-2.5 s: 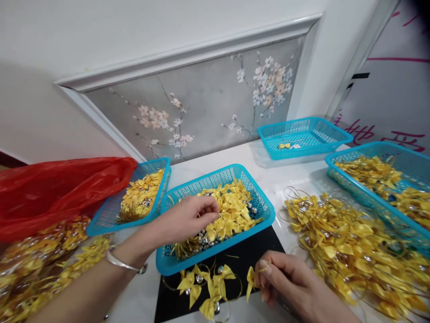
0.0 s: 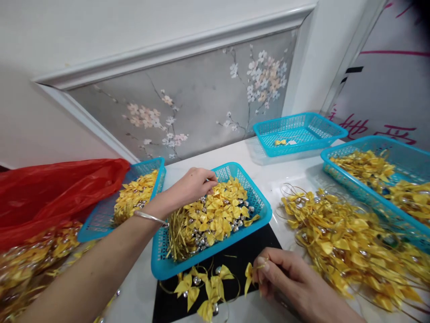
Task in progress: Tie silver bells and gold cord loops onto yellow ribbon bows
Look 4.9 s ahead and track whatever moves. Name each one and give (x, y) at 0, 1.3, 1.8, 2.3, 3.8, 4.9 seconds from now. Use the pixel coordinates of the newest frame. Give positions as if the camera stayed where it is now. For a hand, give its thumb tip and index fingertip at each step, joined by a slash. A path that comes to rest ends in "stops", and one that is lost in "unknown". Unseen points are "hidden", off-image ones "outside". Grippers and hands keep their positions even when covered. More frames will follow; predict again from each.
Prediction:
yellow ribbon bow with silver bell and gold loop: (249, 275) hidden hidden hidden outside outside
left hand: (222, 184)/(218, 187) (202, 227)/(205, 235) (222, 202)/(234, 204) (215, 196)/(226, 197) outside outside

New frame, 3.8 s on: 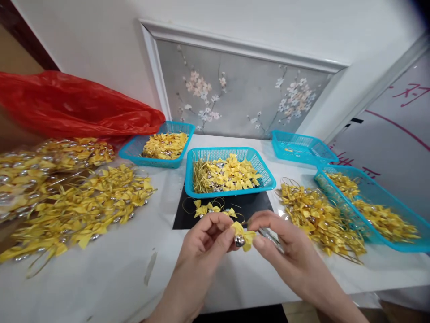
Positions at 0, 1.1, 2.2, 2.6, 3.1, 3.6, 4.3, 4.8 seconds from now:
yellow ribbon bow with silver bell and gold loop: (243, 237) (244, 228) (234, 219) (242, 227) (239, 227) (243, 232) (243, 236) (243, 238)
left hand: (236, 225)/(234, 226) (240, 224)/(237, 222) (231, 212)/(226, 217) (241, 223)/(238, 230) (242, 223)/(242, 235) (227, 238)/(247, 237) (236, 241)/(244, 237) (235, 232)/(244, 238)
right hand: (255, 238)/(250, 236) (242, 216)/(244, 226) (248, 215)/(246, 224) (248, 212)/(244, 228) (244, 217)/(243, 235) (252, 219)/(251, 229) (252, 233)/(244, 237) (252, 233)/(240, 243)

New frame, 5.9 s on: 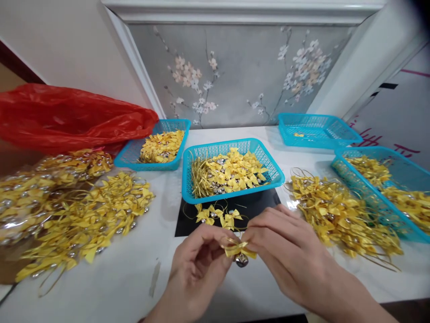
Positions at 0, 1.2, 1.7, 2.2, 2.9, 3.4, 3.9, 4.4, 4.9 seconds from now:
yellow ribbon bow with silver bell and gold loop: (240, 251) (236, 233) (234, 241) (238, 233) (232, 230) (250, 246) (246, 251) (213, 273) (214, 260)
metal thread snips: hidden (279, 247) (253, 243) (256, 244) (257, 244) (278, 246) stops
left hand: (234, 253)/(234, 246) (226, 240)/(237, 244) (225, 244)/(240, 248) (225, 246)/(241, 248) (223, 239)/(232, 241) (231, 249)/(241, 239) (230, 251)/(237, 257) (233, 255)/(233, 250) (226, 259)/(221, 253)
right hand: (259, 237)/(244, 246) (281, 253)/(266, 246) (263, 251)/(250, 237) (262, 247)/(250, 237) (268, 248)/(251, 242) (278, 248)/(271, 230) (258, 256)/(256, 253) (245, 257)/(231, 239) (232, 262)/(223, 259)

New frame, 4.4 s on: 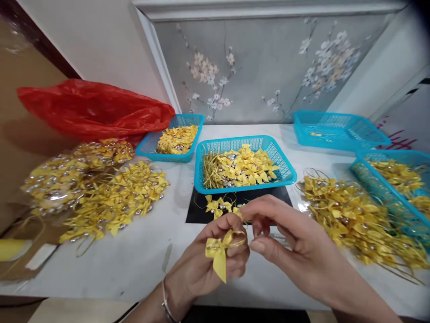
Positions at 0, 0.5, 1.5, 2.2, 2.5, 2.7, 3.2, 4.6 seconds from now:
yellow ribbon bow with silver bell and gold loop: (221, 250) (222, 240) (244, 224) (278, 235) (273, 239) (268, 238) (255, 238) (282, 223)
left hand: (241, 237)/(241, 233) (233, 240)/(228, 236) (220, 200)/(247, 202) (257, 225)/(260, 207) (258, 236)/(270, 234) (244, 235)/(265, 242) (223, 234)/(246, 242) (248, 220)/(261, 214)
right hand: (252, 240)/(240, 221) (239, 243)/(231, 238) (250, 210)/(240, 201) (296, 172)/(292, 191) (289, 178)/(285, 195) (292, 191)/(280, 189) (282, 233)/(272, 244) (304, 238)/(292, 242)

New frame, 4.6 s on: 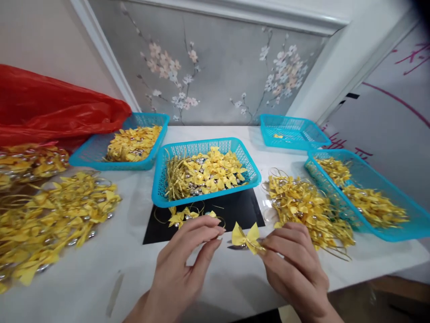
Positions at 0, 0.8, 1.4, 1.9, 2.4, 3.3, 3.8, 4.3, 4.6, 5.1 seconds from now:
yellow ribbon bow with silver bell and gold loop: (246, 239) (256, 259) (253, 254) (251, 245) (244, 244) (306, 205) hidden hidden hidden hidden
yellow ribbon bow with silver bell and gold loop: hidden hidden hidden hidden hidden hidden hidden (204, 185) (197, 191) (197, 226)
left hand: (212, 240)/(222, 234) (248, 248)/(253, 263) (242, 247)/(250, 258) (239, 240)/(248, 250) (233, 235)/(236, 249) (229, 224)/(234, 228) (193, 215)/(198, 222) (186, 214)/(192, 226) (185, 213)/(192, 213) (194, 227)/(197, 217)
right hand: (266, 251)/(254, 259) (268, 252)/(267, 262) (265, 248)/(266, 255) (252, 262)/(256, 254) (255, 253)/(249, 255) (316, 209)/(315, 212) (307, 194)/(306, 194) (208, 182)/(204, 184) (204, 181)/(209, 195) (210, 206)/(206, 219)

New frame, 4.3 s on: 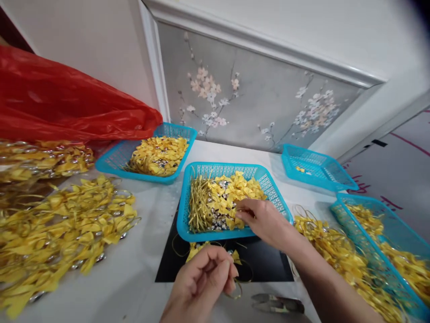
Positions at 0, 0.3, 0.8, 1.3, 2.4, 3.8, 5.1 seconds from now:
yellow ribbon bow with silver bell and gold loop: (235, 214) (242, 228) (247, 278) (245, 274) (251, 285) (259, 294) (261, 296)
left hand: (231, 256)/(234, 274) (228, 254)/(232, 253) (241, 278)/(245, 265) (242, 275)/(237, 253) (242, 272)/(248, 283) (261, 302)/(254, 276) (261, 289)/(258, 310)
right hand: (240, 211)/(235, 212) (253, 218)/(254, 235) (264, 255)/(256, 270) (280, 301)/(277, 296) (261, 275)/(260, 294) (254, 274)/(255, 296) (263, 268)/(263, 292)

